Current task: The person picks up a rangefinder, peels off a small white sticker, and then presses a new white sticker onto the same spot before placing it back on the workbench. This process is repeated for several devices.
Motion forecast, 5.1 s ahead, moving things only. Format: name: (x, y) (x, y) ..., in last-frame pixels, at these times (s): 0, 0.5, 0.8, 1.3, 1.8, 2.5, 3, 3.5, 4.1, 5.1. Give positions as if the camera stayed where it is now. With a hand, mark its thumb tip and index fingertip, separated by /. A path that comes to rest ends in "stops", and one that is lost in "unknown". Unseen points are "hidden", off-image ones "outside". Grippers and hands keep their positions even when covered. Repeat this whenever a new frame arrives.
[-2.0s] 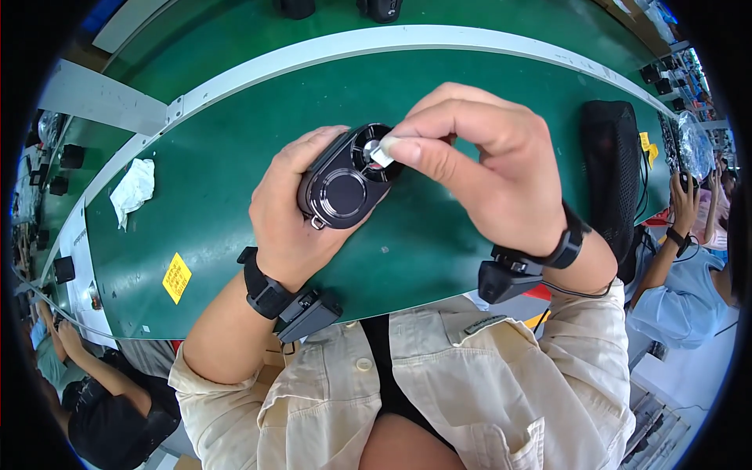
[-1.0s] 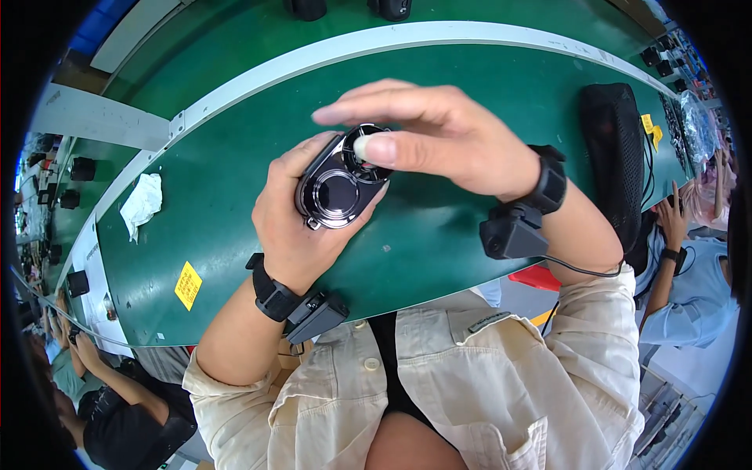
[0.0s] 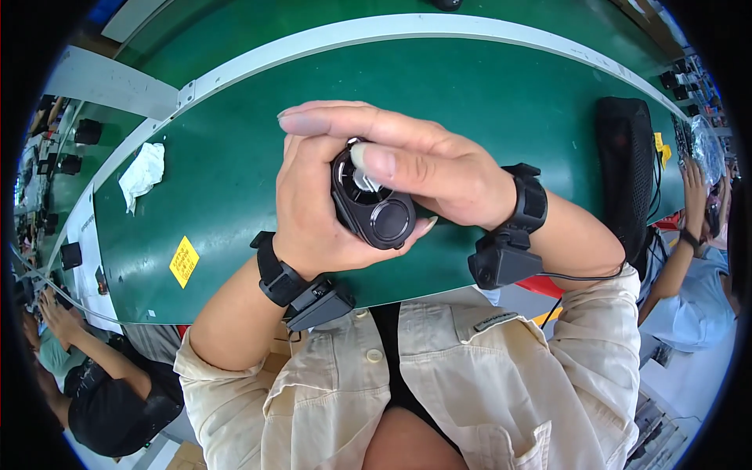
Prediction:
black rangefinder device: (372, 197) (374, 187) (362, 191) (366, 188) (367, 179) (366, 177) (368, 186) (368, 182) (361, 182) (367, 102)
small white sticker: (365, 179) (353, 171) (349, 168) (348, 167) (353, 162) (345, 154) (352, 159) (348, 161) hidden hidden
left hand: (407, 214)/(363, 129) (410, 213)/(358, 125) (407, 204)/(342, 118) (409, 204)/(354, 126) (407, 199)/(355, 120) (397, 200)/(349, 124) (403, 212)/(358, 127) (404, 212)/(356, 120) (405, 213)/(352, 122) (394, 187)/(311, 94)
right hand: (360, 165)/(296, 133) (345, 166)/(311, 129) (368, 148)/(320, 129) (368, 184)/(350, 163) (373, 167)/(359, 150) (345, 161)/(311, 121) (361, 165)/(309, 130) (348, 153)/(311, 130) (342, 153)/(308, 124) (317, 67)/(310, 58)

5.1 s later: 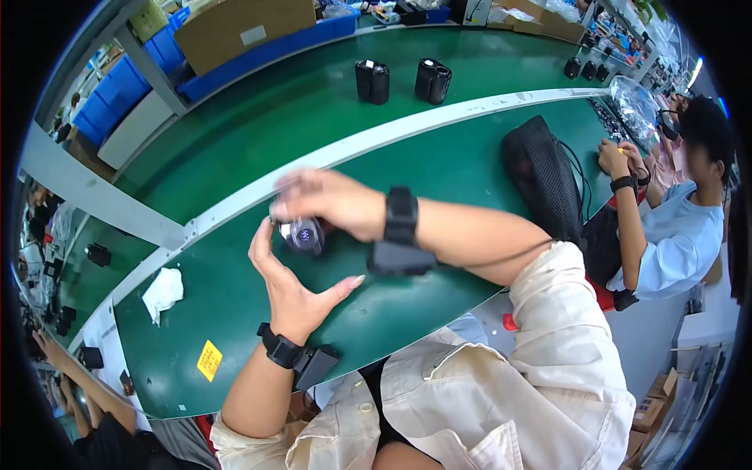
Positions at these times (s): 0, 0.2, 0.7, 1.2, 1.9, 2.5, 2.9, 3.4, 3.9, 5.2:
black rangefinder device: (302, 231) (298, 117) (319, 117) stops
black rangefinder device: (372, 82) (372, 82) (372, 82) (382, 104) (315, 268) (314, 269) (311, 270) (320, 268) (324, 276) (329, 280)
small white sticker: (369, 63) (369, 63) (377, 75) (385, 87) (324, 260) (320, 247) (319, 249) (320, 248) (330, 260) (329, 265)
left hand: (352, 279)/(278, 226) (350, 273)/(272, 221) (341, 266)/(276, 223) (339, 265)/(276, 219) (362, 283)/(322, 225) (351, 269)/(311, 226) (351, 270)/(306, 229) (353, 275)/(310, 235) (365, 291)/(316, 242) (367, 292)/(325, 248)
right hand: (277, 208)/(272, 198) (286, 102)/(295, 101) (359, 53)/(372, 28) (384, 118)/(385, 83) (351, 265)/(345, 238) (348, 237)/(340, 227) (335, 242)/(309, 205) (332, 239)/(291, 220) (331, 252)/(296, 240) (358, 290)/(324, 214)

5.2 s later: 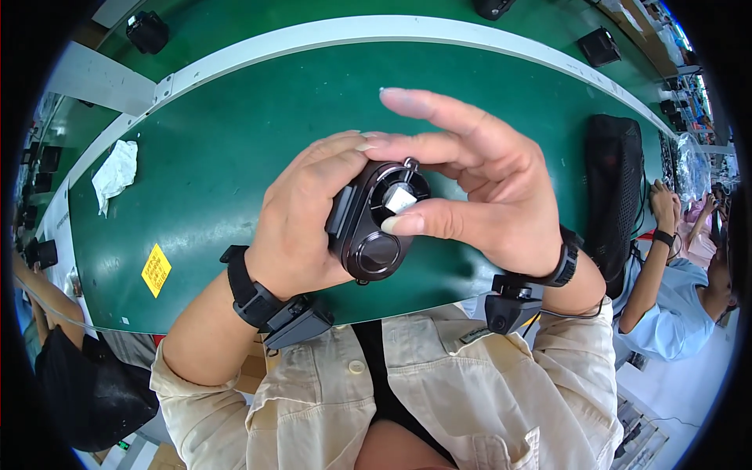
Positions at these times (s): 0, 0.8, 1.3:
black rangefinder device: (376, 220) (376, 212) (364, 202)
small white sticker: (399, 201) (402, 187) (387, 178)
left hand: (399, 229)/(369, 152) (393, 221)/(367, 144) (387, 215)/(364, 145)
right hand: (402, 236)/(389, 98) (407, 206)/(402, 94) (386, 201)/(372, 98)

